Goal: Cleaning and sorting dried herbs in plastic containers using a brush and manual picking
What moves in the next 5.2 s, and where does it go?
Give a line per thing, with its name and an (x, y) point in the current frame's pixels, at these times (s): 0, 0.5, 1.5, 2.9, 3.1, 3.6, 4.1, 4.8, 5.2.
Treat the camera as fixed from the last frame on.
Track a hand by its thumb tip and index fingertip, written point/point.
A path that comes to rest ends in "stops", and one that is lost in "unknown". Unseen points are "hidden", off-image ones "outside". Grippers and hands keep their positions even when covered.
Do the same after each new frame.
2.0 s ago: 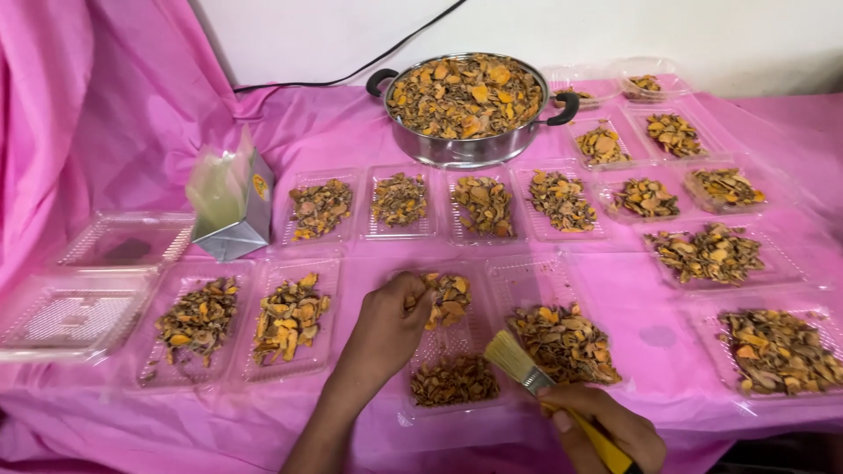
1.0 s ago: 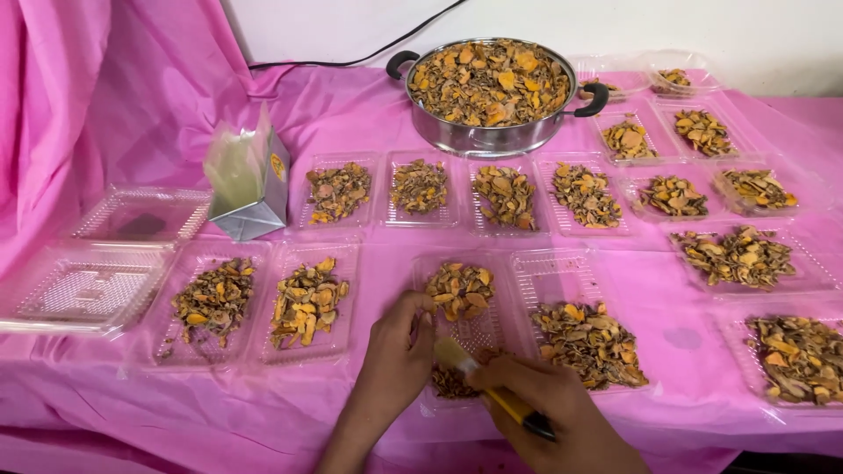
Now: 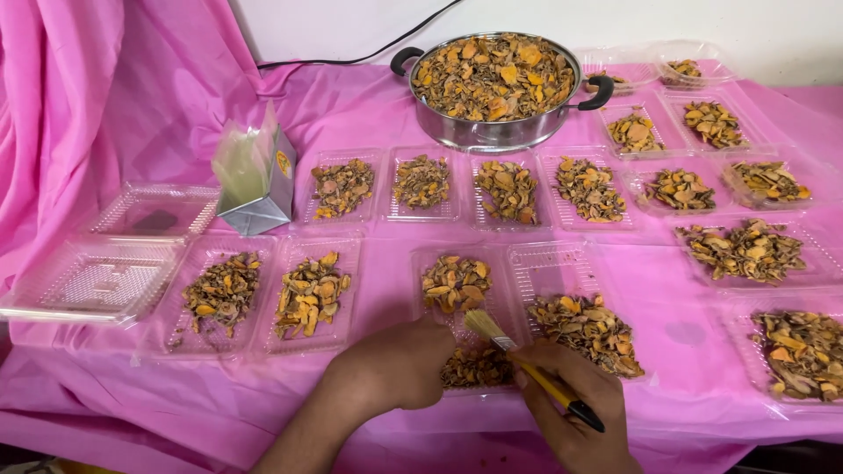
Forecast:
yellow-handled paintbrush: (532, 370) (536, 371) (524, 350) (524, 367) (543, 379) (535, 395) (513, 335) (516, 350) (546, 404)
left hand: (416, 376)/(418, 381) (428, 354)/(433, 361) (477, 355)/(477, 367) (452, 338)/(456, 334) (450, 339)/(453, 331) (454, 333)/(456, 335) (470, 359)/(470, 365) (479, 360)/(478, 365) (460, 348)/(454, 359)
right hand: (520, 375)/(511, 357) (523, 379)/(516, 361) (494, 370)/(494, 357) (547, 393)/(520, 370) (546, 377)/(516, 380) (552, 392)/(521, 382) (498, 353)/(488, 342) (495, 350)/(491, 338) (571, 411)/(534, 392)

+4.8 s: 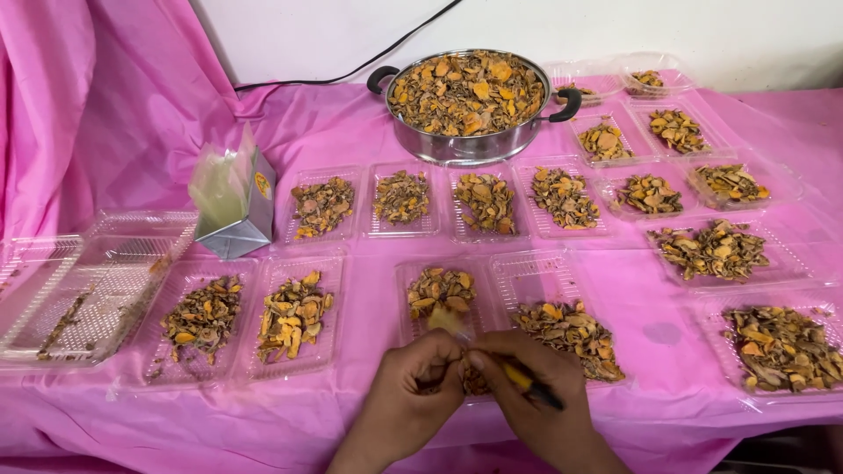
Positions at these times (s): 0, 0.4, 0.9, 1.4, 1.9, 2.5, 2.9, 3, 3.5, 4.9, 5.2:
yellow-handled paintbrush: (498, 359) (527, 412) (520, 402) (545, 373) (467, 341) (485, 341) (512, 364) (520, 383) (497, 404) (485, 349) (481, 352)
left hand: (463, 371)/(462, 377) (444, 360)/(439, 372) (445, 348)/(436, 359) (425, 305)/(419, 323) (412, 349)/(415, 357) (454, 384)/(461, 374) (443, 377)/(450, 377) (441, 369)/(445, 376) (442, 367)/(449, 368) (448, 369)/(452, 376) (449, 375)/(449, 385)
right hand: (478, 360)/(473, 349) (552, 417)/(516, 400) (535, 411)/(505, 390) (539, 387)/(511, 374) (461, 382)/(447, 388) (462, 364)/(455, 358) (498, 367)/(481, 344) (519, 400)/(497, 359) (505, 421)/(485, 406) (466, 363)/(456, 357) (457, 369)/(454, 357)

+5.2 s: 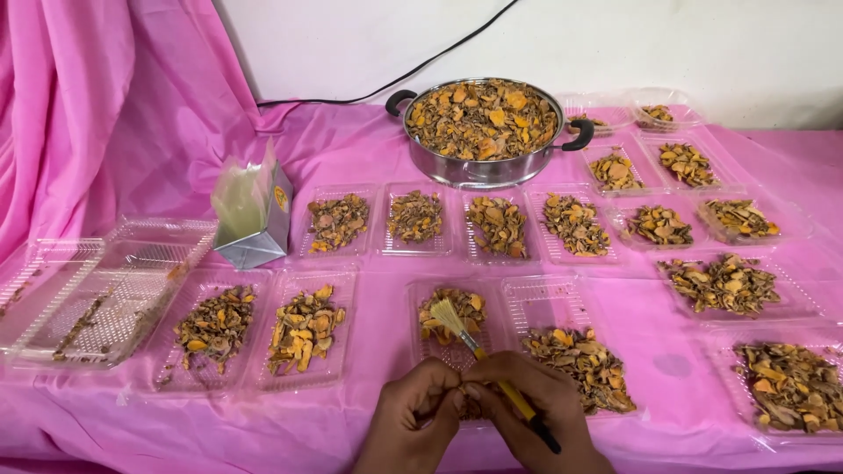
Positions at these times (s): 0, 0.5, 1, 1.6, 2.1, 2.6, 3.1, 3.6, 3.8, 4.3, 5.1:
yellow-handled paintbrush: (495, 374) (525, 427) (492, 441) (598, 436) (575, 421) (572, 412) (499, 370) (493, 368) (497, 372) (520, 414) (493, 367)
small dried herb slice: (461, 384) (446, 375) (439, 372) hidden hidden hidden hidden hidden hidden hidden hidden
left hand: (460, 395)/(459, 406) (443, 385)/(440, 398) (438, 378)/(436, 392) (426, 349)/(427, 364) (410, 393)/(440, 393) (467, 388)/(467, 385) (463, 391)/(464, 396) (453, 392)/(454, 385) (445, 395)/(445, 394) (441, 371)/(453, 380) (452, 372)/(453, 385)
right hand: (470, 390)/(468, 377) (520, 461)/(510, 425) (508, 458)/(497, 447) (601, 453)/(597, 433) (572, 426)/(561, 416) (567, 416)/(553, 406) (478, 385)/(470, 386) (477, 382)/(465, 364) (479, 379)/(468, 371) (523, 434)/(507, 398) (484, 404)/(465, 367)

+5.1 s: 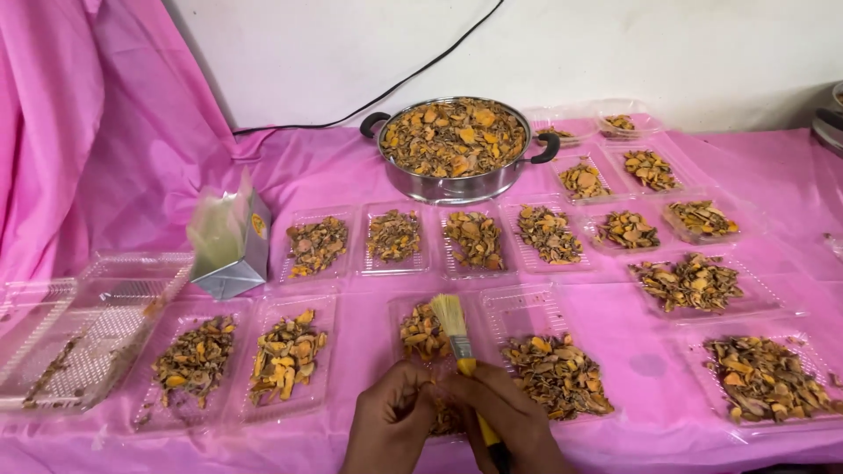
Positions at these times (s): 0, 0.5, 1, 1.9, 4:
yellow-handled paintbrush: (473, 382) (472, 379) (532, 383) (554, 398) hidden
left hand: (435, 390)/(436, 402) (442, 392)/(448, 400) (427, 399)/(417, 415) (456, 385)/(450, 395) (443, 386)/(433, 403)
right hand: (465, 420)/(445, 384) (449, 395)/(442, 393) (520, 386)/(505, 367) (542, 398)/(531, 393) unknown

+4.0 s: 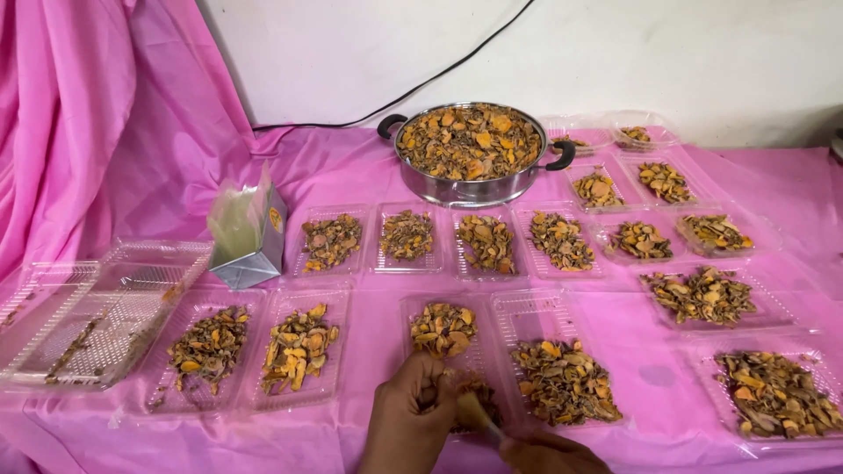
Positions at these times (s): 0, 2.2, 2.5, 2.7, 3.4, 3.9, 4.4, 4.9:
yellow-handled paintbrush: hidden hidden (552, 454) (562, 458) (519, 407) (515, 413) (479, 412) (568, 421)
left hand: (448, 384)/(437, 399) (450, 401)/(444, 406) (436, 367)/(435, 365) (437, 338)/(436, 341) (418, 371)/(427, 368) (419, 370)/(425, 370) (419, 370)/(426, 373) (489, 403)/(474, 424)

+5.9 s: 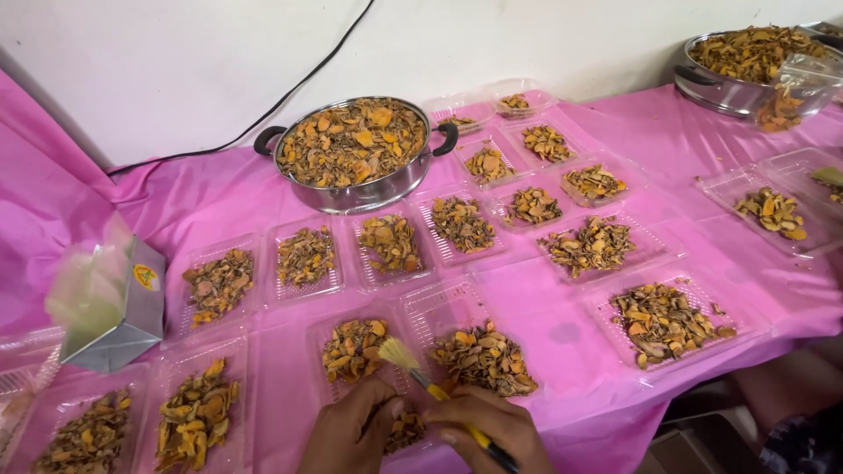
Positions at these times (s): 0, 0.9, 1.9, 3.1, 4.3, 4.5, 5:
yellow-handled paintbrush: (448, 403) (410, 412) (408, 348) (400, 296) (351, 317) (357, 316) (375, 324)
left hand: (399, 403)/(400, 411) (388, 426)/(394, 431) (342, 363)/(335, 372) (333, 316)/(332, 324) (339, 328)/(338, 340) stops
right hand: (440, 427)/(430, 413) (392, 435)/(387, 420) (404, 353)/(387, 336) (409, 295)/(385, 288) (339, 349)/(330, 334) (345, 342)/(336, 327) (348, 334)/(345, 334)

